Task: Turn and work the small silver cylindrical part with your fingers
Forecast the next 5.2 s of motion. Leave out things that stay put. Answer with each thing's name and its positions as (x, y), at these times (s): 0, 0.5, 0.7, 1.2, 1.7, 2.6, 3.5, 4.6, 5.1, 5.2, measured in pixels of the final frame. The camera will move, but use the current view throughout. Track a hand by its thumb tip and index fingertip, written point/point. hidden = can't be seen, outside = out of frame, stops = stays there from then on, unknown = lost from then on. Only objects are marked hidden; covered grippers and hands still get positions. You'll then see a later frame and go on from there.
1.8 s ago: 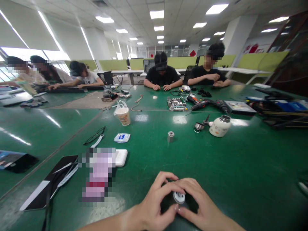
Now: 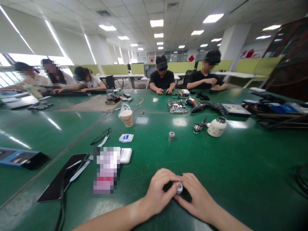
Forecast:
left hand: (179, 184)/(183, 182) (178, 188)/(186, 182) (180, 187)/(186, 180) (179, 191)/(186, 182) (174, 174)/(175, 165) (184, 200)/(177, 171) (178, 195)/(171, 184) (179, 196)/(173, 183) (180, 181)/(183, 181) (175, 172)/(177, 170)
right hand: (177, 194)/(174, 185) (177, 194)/(174, 186) (178, 194)/(174, 185) (178, 195)/(174, 184) (177, 198)/(174, 185) (184, 191)/(182, 171) (187, 170)/(188, 166) (189, 177)/(192, 181) (188, 201)/(175, 184) (188, 200)/(175, 183)

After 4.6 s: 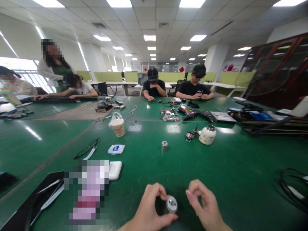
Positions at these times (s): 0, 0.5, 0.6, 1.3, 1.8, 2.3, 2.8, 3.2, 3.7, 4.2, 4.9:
left hand: (173, 216)/(166, 200) (173, 199)/(176, 198) (167, 187)/(170, 186) (176, 203)/(178, 201) (176, 207)/(179, 202) (176, 219)/(170, 185) (177, 219)/(172, 195) (177, 220)/(173, 196) (175, 218)/(173, 199) (170, 218)/(174, 195) (174, 209)/(180, 203)
right hand: (182, 192)/(186, 197) (182, 221)/(168, 202) (182, 221)/(168, 201) (180, 218)/(169, 203) (180, 216)/(171, 196) (192, 187)/(188, 185) (187, 179)/(186, 176) (183, 187)/(184, 182) (172, 205)/(171, 206) (174, 212)/(171, 191) (171, 215)/(165, 200)

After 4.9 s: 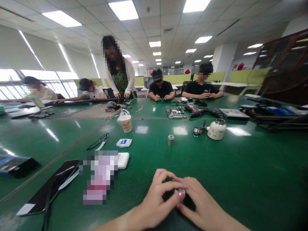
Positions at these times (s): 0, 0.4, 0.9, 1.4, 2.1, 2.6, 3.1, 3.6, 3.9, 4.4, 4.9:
left hand: (182, 195)/(188, 189) (166, 175)/(169, 171) (182, 191)/(188, 186) (182, 192)/(189, 189) (184, 204)/(180, 191) (166, 178)/(168, 168) (154, 162)/(152, 148) (158, 170)/(163, 157) (183, 214)/(181, 180) (180, 205)/(179, 191) (181, 205)/(182, 190)
right hand: (179, 204)/(173, 189) (179, 205)/(173, 185) (178, 204)/(173, 189) (178, 203)/(173, 190) (194, 203)/(185, 184) (193, 202)/(189, 193) (186, 206)/(174, 187) (185, 202)/(176, 189) (181, 187)/(179, 188) (189, 176)/(186, 174) (182, 192)/(177, 191)

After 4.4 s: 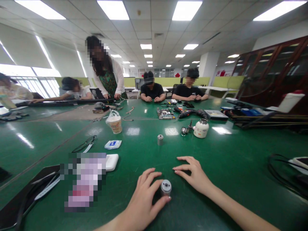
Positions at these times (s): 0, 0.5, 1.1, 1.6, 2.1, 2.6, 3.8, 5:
left hand: (167, 198)/(167, 185) (168, 198)/(169, 184) (168, 199)/(169, 185) (168, 199)/(169, 186) (166, 199)/(169, 185) (166, 189)/(170, 183) (169, 185)/(174, 179) (165, 180)/(166, 176)
right hand: (176, 171)/(173, 170) (168, 186)/(164, 185) (167, 184)/(165, 184) (167, 189)/(170, 185) (167, 197)/(163, 183) (166, 195)/(165, 187) stops

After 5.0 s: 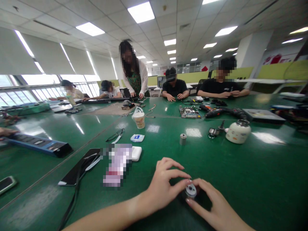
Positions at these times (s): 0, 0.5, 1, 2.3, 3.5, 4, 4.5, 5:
left hand: (189, 182)/(190, 178) (175, 173)/(177, 170) (192, 188)/(196, 186) (195, 205)/(194, 186) (195, 205)/(195, 186) (195, 204)/(194, 186) (193, 204)/(192, 182) (193, 191)/(197, 187)
right hand: (189, 197)/(187, 190) (189, 199)/(187, 192) (190, 198)/(187, 192) (190, 189)/(191, 188) (193, 190)/(193, 194) (191, 188)/(192, 193) (203, 199)/(196, 184) (191, 201)/(185, 185)

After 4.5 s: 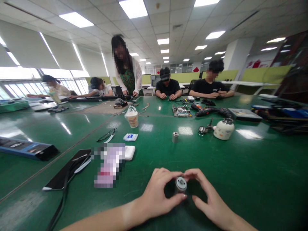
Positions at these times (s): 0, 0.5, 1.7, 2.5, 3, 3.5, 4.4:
left hand: (184, 197)/(184, 177) (184, 185)/(188, 181) (174, 171)/(176, 169) (183, 184)/(186, 183) (187, 197)/(184, 174) (185, 196)/(185, 185) (186, 198)/(183, 185)
right hand: (193, 192)/(187, 178) (182, 194)/(177, 180) (183, 196)/(177, 183) (183, 195)/(177, 181) (189, 191)/(184, 174) (189, 186)/(186, 182) (192, 175)/(193, 175)

